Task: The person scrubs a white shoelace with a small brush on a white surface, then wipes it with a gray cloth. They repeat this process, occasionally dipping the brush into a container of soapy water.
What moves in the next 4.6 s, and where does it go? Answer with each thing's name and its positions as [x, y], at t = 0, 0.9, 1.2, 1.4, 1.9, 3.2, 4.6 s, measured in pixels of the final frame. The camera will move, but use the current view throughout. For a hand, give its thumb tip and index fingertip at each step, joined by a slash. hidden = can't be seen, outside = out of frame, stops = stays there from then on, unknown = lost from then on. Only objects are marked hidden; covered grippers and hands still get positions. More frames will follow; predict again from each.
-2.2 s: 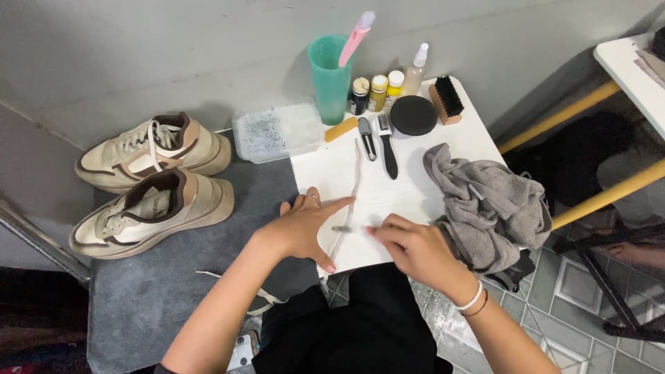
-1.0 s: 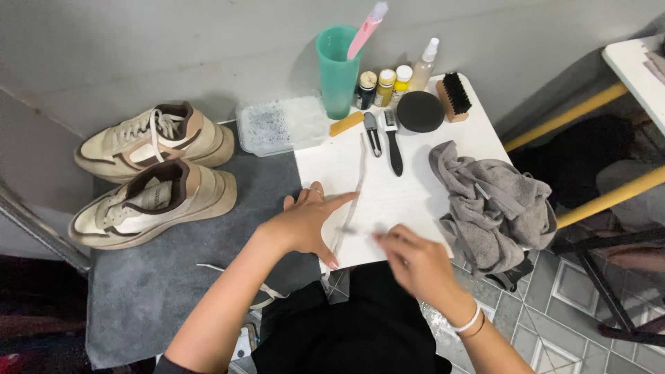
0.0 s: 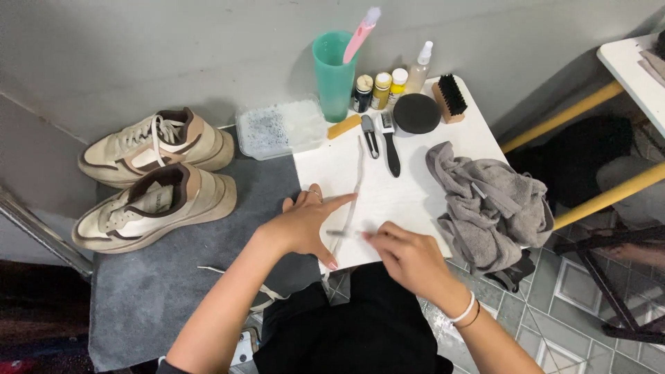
small clear toothbrush: [366, 236] [369, 236] [364, 242] [365, 242] [368, 240] [369, 242] [380, 227]
right hand: [378, 245]/[370, 250] [379, 250]/[368, 250] [374, 252]/[364, 257] [373, 252]/[363, 256] [378, 252]/[370, 257] [376, 254]/[372, 256] [386, 241]/[379, 241]

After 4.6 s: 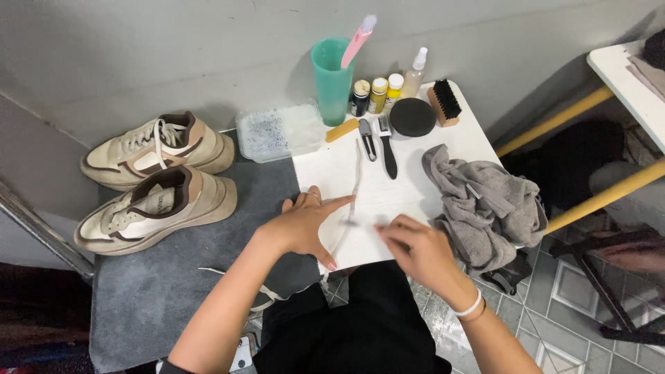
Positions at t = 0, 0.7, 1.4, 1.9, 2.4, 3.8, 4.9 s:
small clear toothbrush: [378, 228] [374, 231] [375, 234] [368, 240] [375, 223] [365, 249] [369, 241]
right hand: [384, 241]/[378, 240] [383, 240]/[376, 246] [381, 244]/[374, 250] [376, 249]/[369, 253] [380, 236]/[376, 237] [374, 257]/[369, 260] [379, 249]/[373, 254]

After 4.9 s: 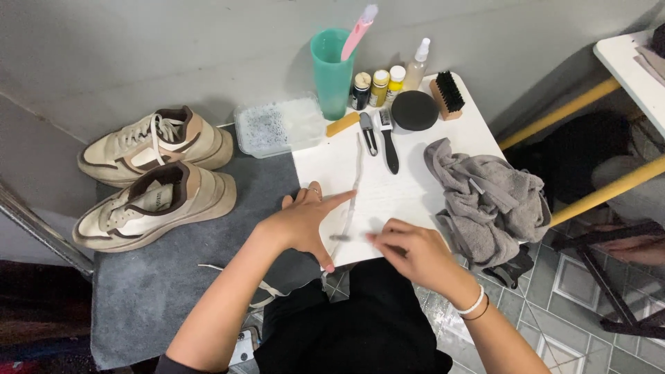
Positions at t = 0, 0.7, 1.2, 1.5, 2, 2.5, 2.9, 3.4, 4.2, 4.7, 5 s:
small clear toothbrush: [369, 238] [367, 247] [374, 231] [381, 219] [377, 224] [365, 248] [372, 236] [364, 244] [372, 217] [362, 247] [367, 249]
right hand: [379, 246]/[372, 251] [373, 257]/[370, 258] [382, 243]/[377, 246] [388, 229]/[386, 234] [384, 238]/[377, 239] [374, 258]/[365, 260] [377, 248]/[372, 249] [372, 253]/[371, 258] [379, 224]/[373, 227] [371, 251]/[366, 259] [378, 250]/[367, 257]

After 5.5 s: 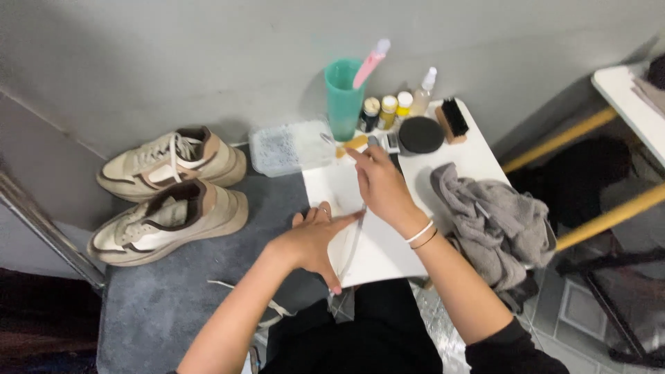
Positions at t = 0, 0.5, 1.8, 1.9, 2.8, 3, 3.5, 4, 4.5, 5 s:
small clear toothbrush: [348, 151] [359, 167] [335, 169] [318, 173] [262, 207] stops
gray cloth: [494, 222] [494, 222] [494, 222] [494, 222] [494, 222] [494, 222] [502, 218] [469, 231] [464, 227] [484, 224]
left hand: [342, 304]/[356, 214] [333, 297]/[361, 211] [336, 297]/[359, 212] [336, 298]/[351, 215] [336, 299]/[357, 210] [336, 298]/[340, 225] [341, 306]/[358, 211] [341, 299]/[358, 215] [336, 292]/[361, 214] [337, 301]/[356, 218]
right hand: [361, 167]/[346, 150] [382, 189]/[363, 167] [351, 178]/[337, 174] [329, 178]/[318, 175] [260, 201]/[260, 201] [261, 201]/[263, 203] [444, 198]/[459, 177] [386, 235]/[379, 230] [445, 286]/[437, 285] [462, 260]/[450, 246]

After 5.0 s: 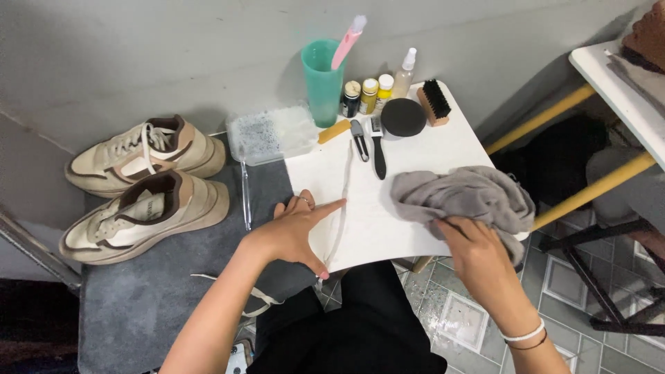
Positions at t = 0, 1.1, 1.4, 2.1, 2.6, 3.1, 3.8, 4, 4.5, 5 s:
gray cloth: [468, 204] [462, 219] [468, 216] [454, 218] [461, 218] stops
right hand: [448, 240]/[436, 227] [355, 253]/[337, 248] [366, 222]/[355, 216] [334, 259]/[325, 260] [365, 248]/[349, 261] [342, 271]/[330, 271] [345, 269]/[328, 273] [340, 266]/[325, 264] [344, 277]/[329, 271] [348, 263]/[329, 259]

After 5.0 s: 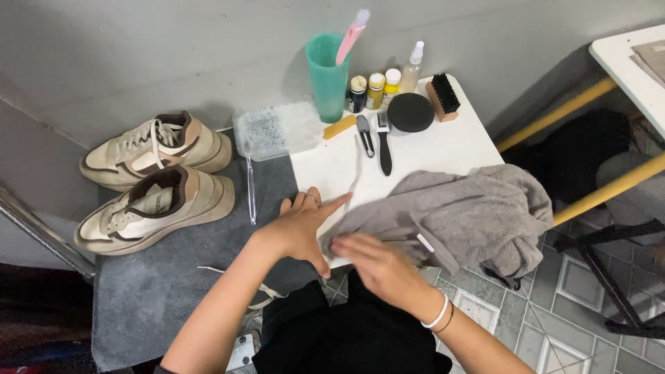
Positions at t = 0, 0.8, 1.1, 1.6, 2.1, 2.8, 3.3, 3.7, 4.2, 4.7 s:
small clear toothbrush: [251, 190] [251, 190] [251, 190] [251, 190] [251, 190] [251, 190] [248, 191] [291, 127] [312, 125] [319, 122]
gray cloth: [465, 218] [479, 217] stops
white shoelace: [345, 210] [335, 254] [334, 252] [322, 260] [324, 255] [313, 257] [293, 262] [288, 271] [290, 266] [298, 260]
left hand: [326, 285]/[347, 192] [341, 276]/[333, 231] [317, 273]/[329, 257] [312, 264]/[310, 252] [315, 265]/[320, 259] stops
right hand: [349, 258]/[331, 254] [373, 218]/[347, 212] [358, 209]/[348, 212] [354, 208]/[357, 217] [348, 199]/[352, 194] [315, 171]/[311, 173] [234, 185]/[253, 191] [302, 136]/[294, 135] [333, 131]/[319, 135] [322, 123]/[315, 122]

